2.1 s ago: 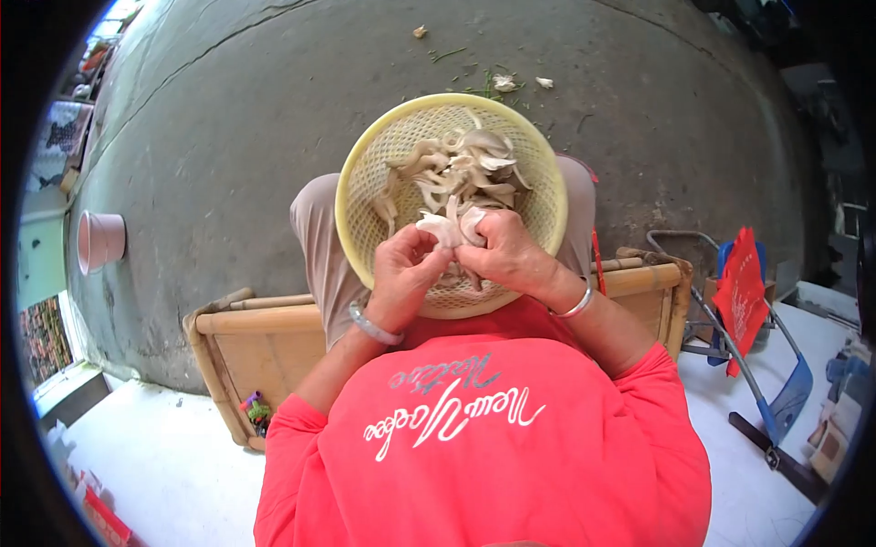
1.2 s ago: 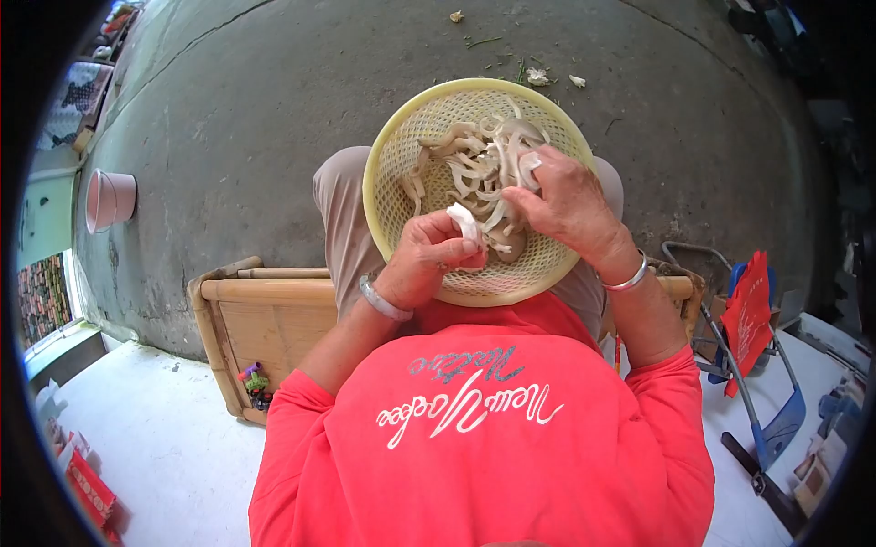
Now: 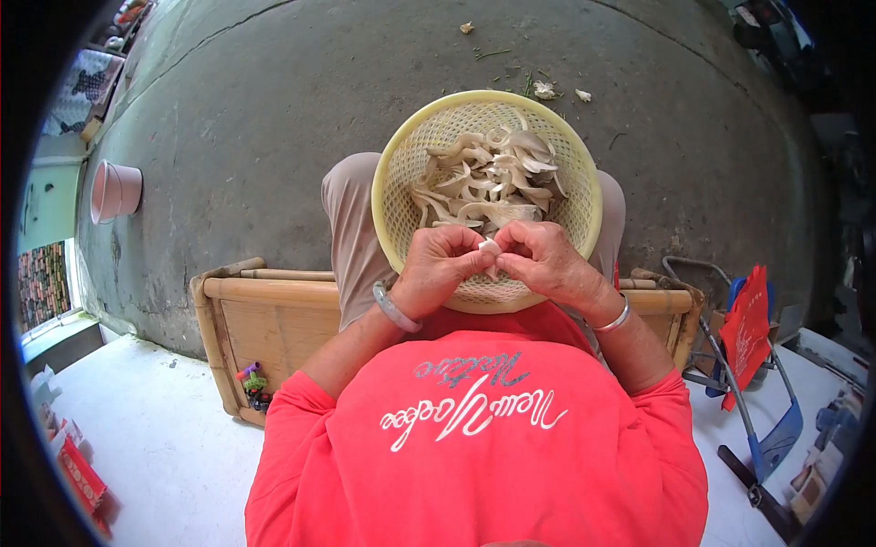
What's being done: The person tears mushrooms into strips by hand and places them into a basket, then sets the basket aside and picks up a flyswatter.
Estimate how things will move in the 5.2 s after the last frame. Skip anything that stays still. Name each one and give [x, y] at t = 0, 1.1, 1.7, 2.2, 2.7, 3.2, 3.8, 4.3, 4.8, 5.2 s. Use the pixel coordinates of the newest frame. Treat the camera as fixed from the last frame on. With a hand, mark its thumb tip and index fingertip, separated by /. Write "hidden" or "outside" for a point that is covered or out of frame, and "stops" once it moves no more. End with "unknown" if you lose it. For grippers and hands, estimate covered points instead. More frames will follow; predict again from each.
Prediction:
flat oyster mushroom piece: hidden [501, 215] [501, 215] [501, 215] [502, 218] [485, 174] [489, 168] [489, 168] hidden hidden
oyster mushroom cluster: hidden hidden hidden [487, 250] [487, 250] [487, 250] [493, 250] [507, 228] [483, 227] [464, 222]
left hand: [490, 255]/[491, 252] [476, 254]/[482, 251] [485, 267]/[483, 263] [473, 169]/[472, 150] [468, 218]/[471, 205] [461, 170]/[457, 154] [451, 262]/[450, 248] [480, 252]/[487, 240] [472, 242]/[488, 227] [461, 231]/[475, 214]
right hand: [500, 258]/[500, 254] [488, 259]/[493, 252] [497, 275]/[498, 262] [525, 242]/[518, 228] [552, 233]/[543, 208] [544, 235]/[534, 214] [539, 239]/[527, 222] [533, 237]/[528, 212] [499, 248]/[495, 209] [503, 241]/[499, 222]

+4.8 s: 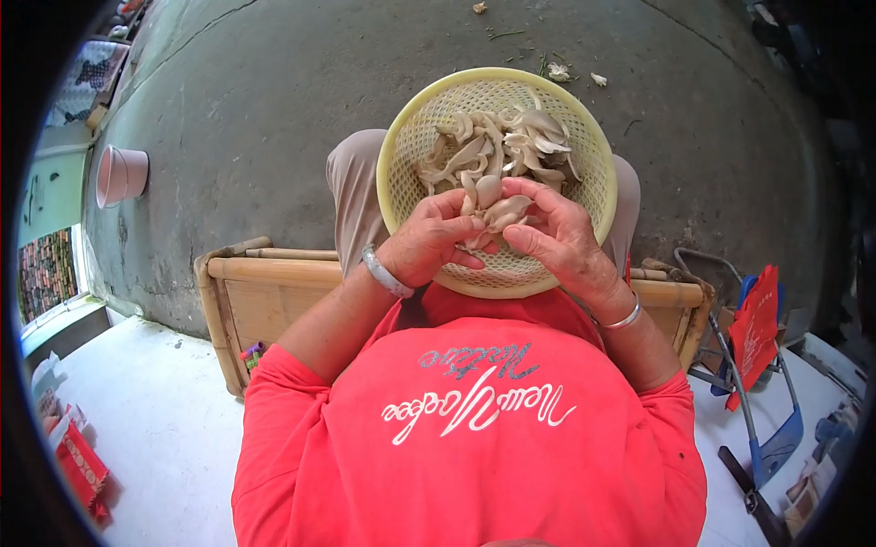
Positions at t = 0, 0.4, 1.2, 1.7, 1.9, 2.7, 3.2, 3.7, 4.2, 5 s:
oyster mushroom cluster: [490, 206] [469, 201] [443, 183] [449, 183] [450, 184] [490, 194] [547, 199] [551, 200] [507, 182] [462, 184]
left hand: [480, 223]/[497, 208] [468, 211]/[484, 194] [465, 205]/[469, 177] [480, 220]/[478, 186] [479, 225]/[480, 188] [478, 236]/[487, 210] [473, 220]/[477, 193] [473, 216]/[476, 198] [460, 205]/[471, 196] [476, 223]/[484, 197]
right hand: [508, 230]/[504, 189] [512, 223]/[509, 203] [494, 224]/[490, 219] [484, 225]/[485, 216] [482, 226]/[485, 216] [528, 205]/[531, 203] [552, 228]/[565, 205] [624, 282]/[631, 269] [656, 209]/[664, 190] [495, 218]/[493, 192]

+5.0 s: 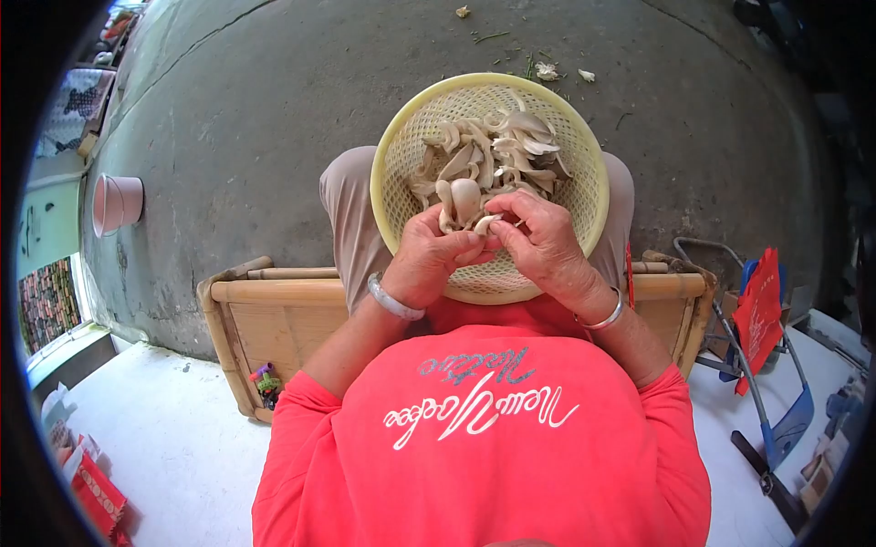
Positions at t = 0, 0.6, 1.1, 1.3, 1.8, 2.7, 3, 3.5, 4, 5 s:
oyster mushroom cluster: [464, 208] [460, 207] [468, 212] [465, 212] [481, 219] [457, 223] [471, 229] [484, 219] [484, 212] [455, 202]
left hand: [477, 236]/[483, 209] [478, 235]/[477, 203] [481, 246]/[487, 219] [477, 246]/[484, 219] [478, 244]/[494, 231] [479, 231]/[479, 221] [486, 244]/[491, 234] [474, 241]/[492, 218] [461, 223]/[478, 203] [457, 222]/[467, 206]
right hand: [495, 230]/[492, 204] [490, 237]/[494, 226] [502, 227]/[506, 223] [536, 207]/[539, 202] [500, 228]/[492, 203] [486, 239]/[488, 226] [504, 231]/[504, 224] [537, 211]/[534, 180] [508, 222]/[508, 211] [538, 185]/[546, 171]

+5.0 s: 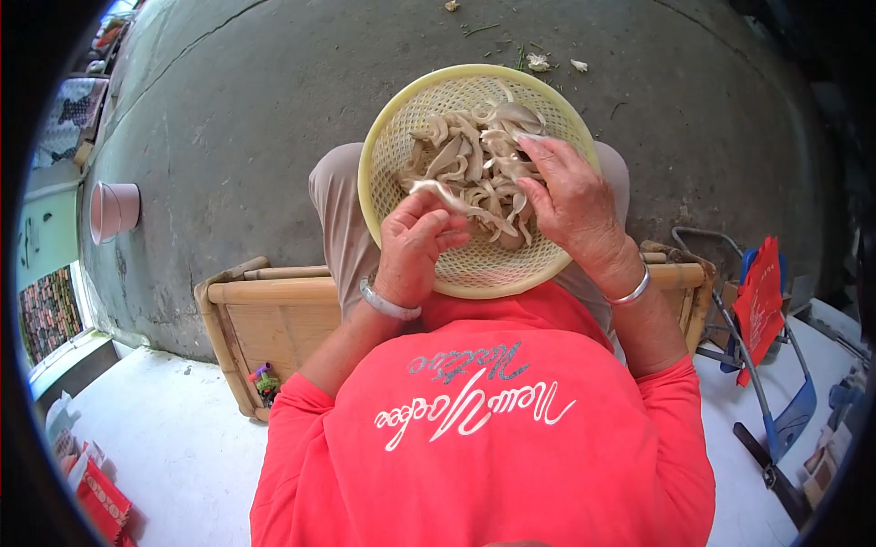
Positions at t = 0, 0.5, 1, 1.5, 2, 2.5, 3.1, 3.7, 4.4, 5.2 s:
large white-stemmed oyster mushroom: hidden hidden [502, 222] [479, 223] [458, 223] [458, 222] [450, 235] [461, 213] [459, 213] [458, 205]
left hand: [444, 216]/[454, 199] [393, 213]/[388, 177] [404, 213]/[391, 177] [431, 214]/[431, 184] [452, 223]/[457, 205] [462, 231]/[464, 209] [454, 246]/[468, 216] [456, 230]/[463, 206] [470, 232]/[472, 213] [458, 238]/[470, 213]
right hand: [526, 176]/[534, 161] [493, 258]/[474, 232] [512, 240]/[522, 219] [502, 231]/[495, 232] [481, 208]/[465, 209] [479, 229]/[474, 228] [548, 164]/[546, 160] [468, 240]/[478, 222] [474, 240]/[487, 233] [604, 238]/[615, 206]

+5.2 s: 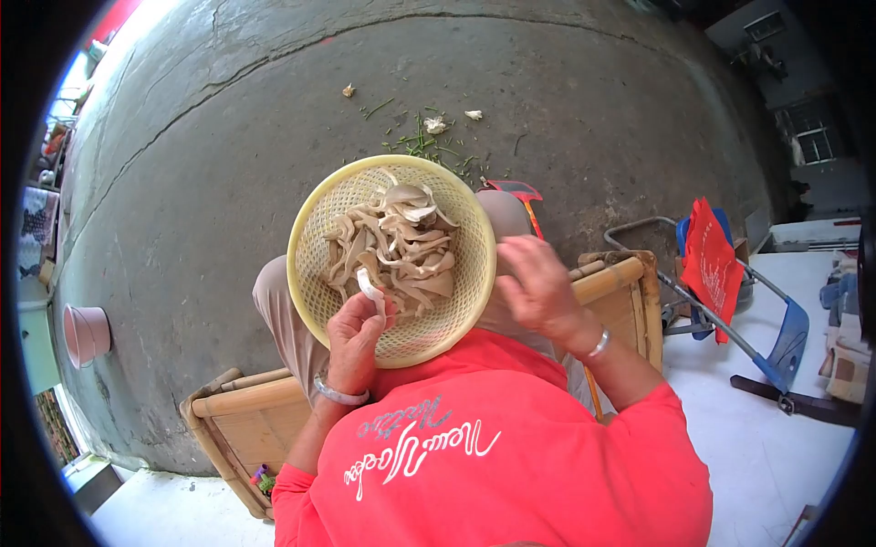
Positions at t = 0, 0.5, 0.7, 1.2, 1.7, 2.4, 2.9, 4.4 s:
red flyswatter: [539, 235] [556, 282] [558, 282] [619, 277] [658, 206] [632, 130] [479, 99] [554, 233]
right hand: [505, 280]/[503, 249] [568, 351]/[574, 331] [574, 346]/[578, 324] [604, 329]/[612, 315] [625, 289]/[635, 269] [612, 218]/[624, 191] [520, 185]/[514, 164] [554, 287]/[551, 271]

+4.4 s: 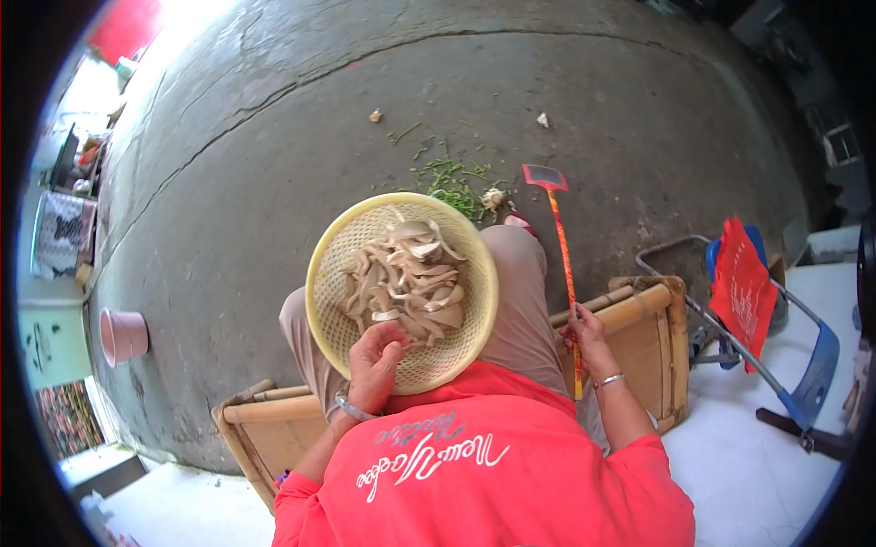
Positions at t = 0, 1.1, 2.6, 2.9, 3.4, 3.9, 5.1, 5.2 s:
yellow plastic mesh basket: [401, 293] [401, 293] [384, 300] [394, 304] stops
red flyswatter: [567, 267] [531, 283] [557, 297] [477, 332] stops
pile of torn mushroom strips: [404, 282] [404, 282] [387, 289] [395, 298] [406, 296] [389, 301] [418, 309] [418, 308]
left hand: [397, 344]/[399, 326] [336, 322]/[305, 291] [304, 319]/[300, 289] [313, 319]/[309, 289] [344, 326]/[333, 285] [369, 320]/[363, 296] [361, 331]/[372, 327] [355, 328]/[366, 323]
right hand: [570, 319]/[570, 302] [566, 328]/[565, 310] [587, 335]/[589, 319] [550, 276]/[547, 251] [404, 262]/[401, 227] [402, 348]/[382, 321] [446, 294]/[423, 275] [434, 289]/[410, 272]

